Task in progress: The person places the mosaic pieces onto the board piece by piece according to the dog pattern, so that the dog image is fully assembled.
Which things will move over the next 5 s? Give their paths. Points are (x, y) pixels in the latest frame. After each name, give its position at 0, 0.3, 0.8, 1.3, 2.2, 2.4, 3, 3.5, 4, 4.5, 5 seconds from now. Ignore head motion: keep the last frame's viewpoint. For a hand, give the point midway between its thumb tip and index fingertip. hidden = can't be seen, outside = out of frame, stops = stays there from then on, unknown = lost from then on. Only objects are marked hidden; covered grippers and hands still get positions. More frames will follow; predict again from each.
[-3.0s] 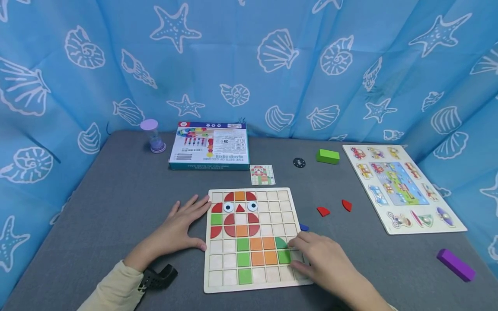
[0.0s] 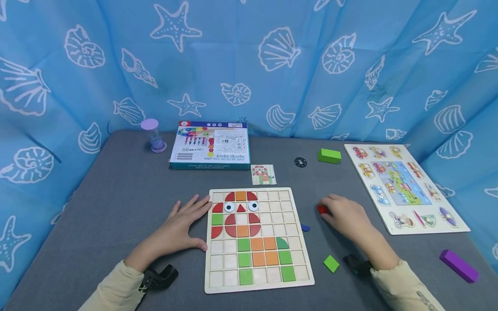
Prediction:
red quarter-circle tile: (322, 209) (297, 202) (266, 204) (263, 206) stops
green square tile: (331, 263) (331, 263) hidden hidden (330, 262) (322, 248) (269, 217) stops
red quarter-circle tile: (348, 205) (348, 205) (348, 205) (348, 205) (348, 205) (348, 205) (348, 205) (348, 205) (348, 204) (348, 204) (302, 213)
right hand: (324, 212) (297, 205) (267, 205) (271, 206) (335, 267) (326, 251) (274, 220) (271, 219) (316, 205) (352, 206) (306, 216)

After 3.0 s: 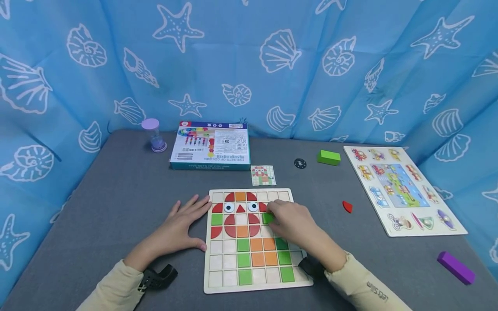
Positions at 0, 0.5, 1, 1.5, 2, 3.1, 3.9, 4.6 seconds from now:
red quarter-circle tile: (348, 206) (348, 206) (348, 206) (347, 205) (302, 213) (268, 229) stops
right hand: (273, 220) (271, 220) (316, 206) (351, 207) (306, 216) (269, 234) (272, 233) (315, 229)

